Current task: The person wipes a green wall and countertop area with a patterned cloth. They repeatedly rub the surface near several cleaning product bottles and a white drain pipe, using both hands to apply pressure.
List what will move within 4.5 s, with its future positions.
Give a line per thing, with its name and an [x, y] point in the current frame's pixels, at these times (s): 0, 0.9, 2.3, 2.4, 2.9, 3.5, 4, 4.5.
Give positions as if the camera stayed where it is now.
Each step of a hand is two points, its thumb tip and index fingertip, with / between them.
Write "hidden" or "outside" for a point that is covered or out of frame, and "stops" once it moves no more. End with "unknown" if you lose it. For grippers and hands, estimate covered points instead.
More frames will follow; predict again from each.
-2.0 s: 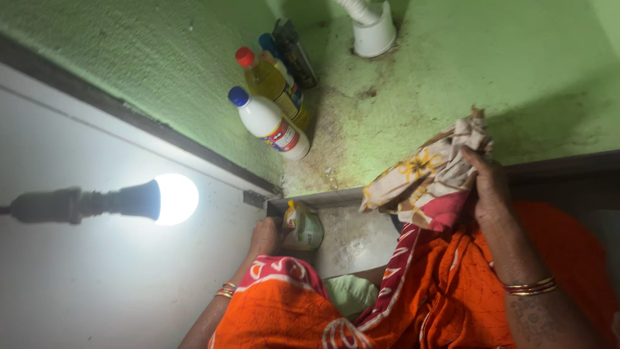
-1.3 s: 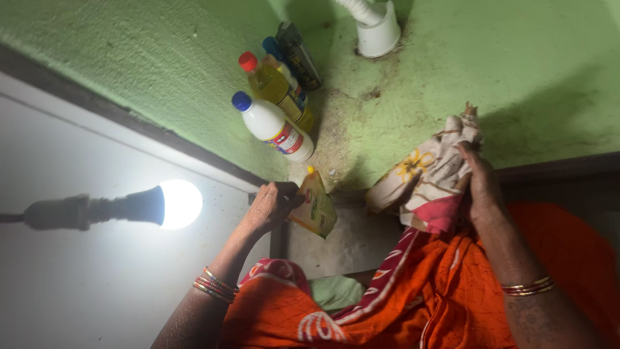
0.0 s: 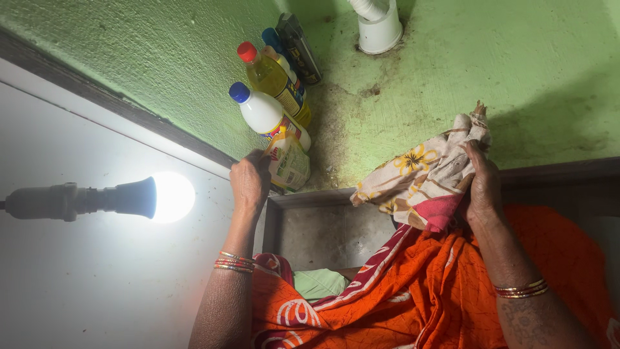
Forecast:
patterned floral cloth: [428, 176] [428, 175] [374, 163] [377, 158] [381, 156] [358, 129] [354, 105] [355, 144]
Vim dishwash refill pouch: [288, 162] [277, 169] [282, 162] [286, 162] [273, 166] stops
left hand: [265, 159]/[265, 152] [253, 167]/[252, 160] [267, 161]/[252, 150] [277, 161]/[263, 145] [371, 174]/[361, 149] [348, 142]/[339, 124] [346, 116]/[337, 96] [349, 156]/[338, 136]
right hand: [474, 145]/[461, 142] [475, 142]/[459, 140] [418, 136]/[416, 129] [424, 132]/[421, 122] [382, 173]/[378, 146] [354, 144]/[346, 122] [350, 114]/[349, 96] [351, 156]/[345, 138]

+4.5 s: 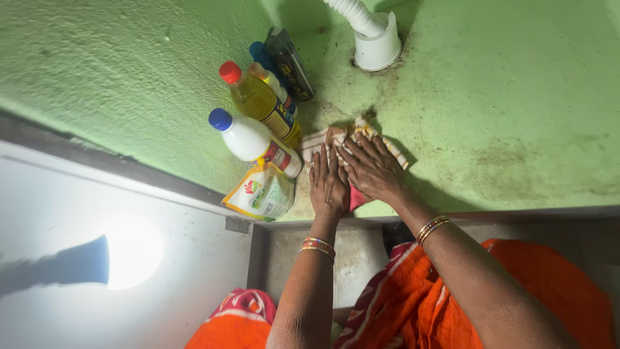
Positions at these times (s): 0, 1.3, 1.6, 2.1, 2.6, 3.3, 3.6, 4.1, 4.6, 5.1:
patterned floral cloth: [351, 155] [371, 158] [360, 134] [352, 101] [370, 115] [474, 158] [561, 150] [561, 119] [466, 90] [417, 126]
left hand: [344, 167]/[331, 145] [365, 166]/[352, 143] [351, 142]/[339, 120] [341, 105]/[336, 86] [361, 121]/[356, 100] [464, 167]/[453, 136] [551, 159]/[555, 128] [551, 126]/[568, 98] [458, 98]/[457, 74] [410, 135]/[405, 108]
right hand: [346, 168]/[340, 148] [370, 170]/[363, 145] [354, 143]/[349, 121] [345, 107]/[344, 86] [370, 122]/[371, 97] [474, 169]/[479, 143] [556, 155]/[570, 125] [562, 118]/[586, 94] [465, 94]/[475, 71] [417, 128]/[417, 102]

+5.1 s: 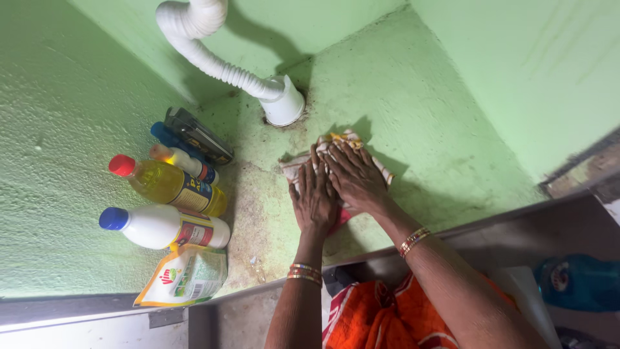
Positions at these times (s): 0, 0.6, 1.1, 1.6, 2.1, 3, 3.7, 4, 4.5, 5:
patterned floral cloth: [334, 173] [377, 191] [445, 174] [424, 126] [378, 93] [288, 161] [265, 203] [265, 226] [285, 249] [323, 244]
left hand: [331, 182]/[320, 158] [379, 208]/[355, 184] [438, 199]/[426, 166] [423, 151]/[409, 119] [378, 112]/[361, 95] [286, 181]/[272, 164] [281, 221]/[254, 214] [282, 250]/[257, 241] [297, 269]/[271, 254] [294, 244]/[298, 241]
right hand: [334, 175]/[327, 153] [391, 192]/[392, 167] [451, 174]/[461, 148] [424, 126]/[433, 103] [375, 94]/[380, 75] [286, 160]/[296, 136] [260, 211]/[246, 197] [261, 238]/[244, 223] [295, 265]/[284, 248] [340, 240]/[325, 224]

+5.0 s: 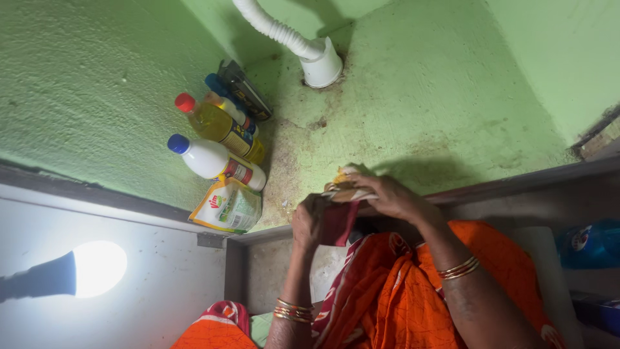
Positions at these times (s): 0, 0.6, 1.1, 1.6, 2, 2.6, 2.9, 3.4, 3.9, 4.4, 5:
patterned floral cloth: [347, 201] [384, 191] [383, 193] [370, 182] [330, 233] [303, 234] [336, 215] [369, 163] [371, 177] [337, 177] [316, 152]
left hand: [320, 198]/[324, 197] [352, 177]/[332, 154] [348, 171]/[345, 166] [311, 164]/[312, 151] [249, 224]/[262, 204] [237, 228]/[248, 217] [246, 214]/[254, 206] [293, 206]/[298, 196] [346, 188]/[322, 165] [314, 178]/[294, 163] [298, 150]/[280, 135]
right hand: [364, 199]/[351, 183] [399, 169]/[402, 160] [400, 161]/[406, 145] [408, 166]/[405, 158] [365, 215]/[356, 216] [363, 209]/[361, 207] [393, 167]/[388, 161] [443, 177]/[435, 168] [381, 184]/[386, 149] [342, 190]/[341, 161] [321, 160]/[322, 138]

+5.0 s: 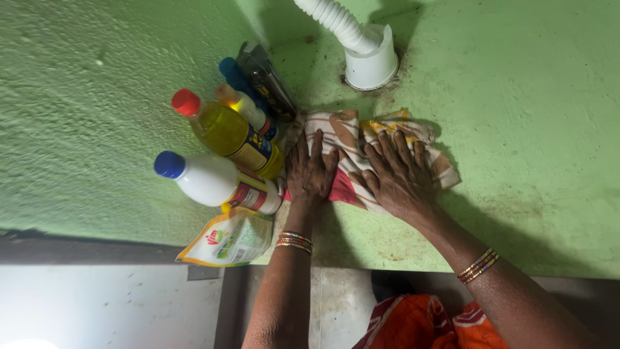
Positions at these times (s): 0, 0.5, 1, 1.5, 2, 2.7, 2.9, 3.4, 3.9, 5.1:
patterned floral cloth: [360, 160] [360, 121] [368, 159] [414, 211] [436, 141] [356, 123] [341, 150] [339, 200] [415, 228] [517, 174]
left hand: [337, 152]/[317, 129] [340, 119]/[319, 99] [358, 160]/[347, 135] [405, 228]/[382, 186] [425, 150]/[418, 118] [348, 133]/[339, 108] [333, 155]/[319, 133] [329, 208]/[311, 186] [398, 239]/[390, 208] [493, 179]/[483, 145]
right hand: [366, 173]/[371, 145] [363, 136]/[380, 106] [368, 180]/[372, 146] [421, 221]/[429, 187] [432, 154]/[435, 124] [352, 134]/[355, 109] [340, 157]/[336, 133] [333, 214]/[327, 185] [414, 239]/[400, 209] [505, 181]/[530, 148]

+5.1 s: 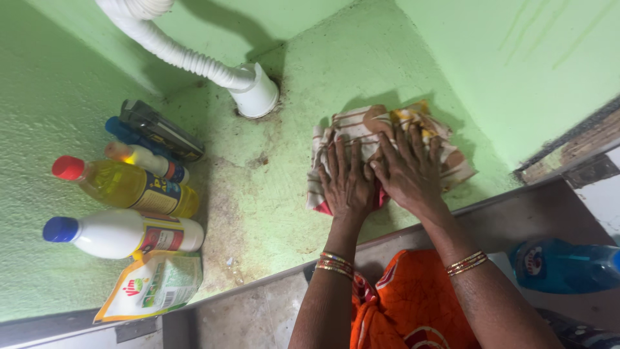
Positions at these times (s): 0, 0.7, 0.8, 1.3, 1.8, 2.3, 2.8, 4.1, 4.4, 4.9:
patterned floral cloth: [383, 155] [332, 182] [330, 175] [316, 115] [320, 76] [360, 59] [388, 83] [424, 208] [417, 171] [413, 185]
left hand: [368, 165]/[354, 140] [325, 199]/[309, 174] [322, 188]/[305, 163] [309, 126]/[295, 109] [314, 89]/[301, 73] [358, 81]/[345, 59] [388, 107]/[379, 83] [402, 221]/[396, 196] [376, 185]/[361, 157] [382, 199]/[367, 171]
right hand: [375, 163]/[383, 133] [323, 193]/[316, 167] [319, 181]/[312, 158] [307, 119]/[300, 100] [312, 78]/[306, 62] [354, 54]/[354, 36] [392, 79]/[399, 54] [462, 210]/[461, 192] [444, 169]/[452, 139] [395, 192]/[411, 163]

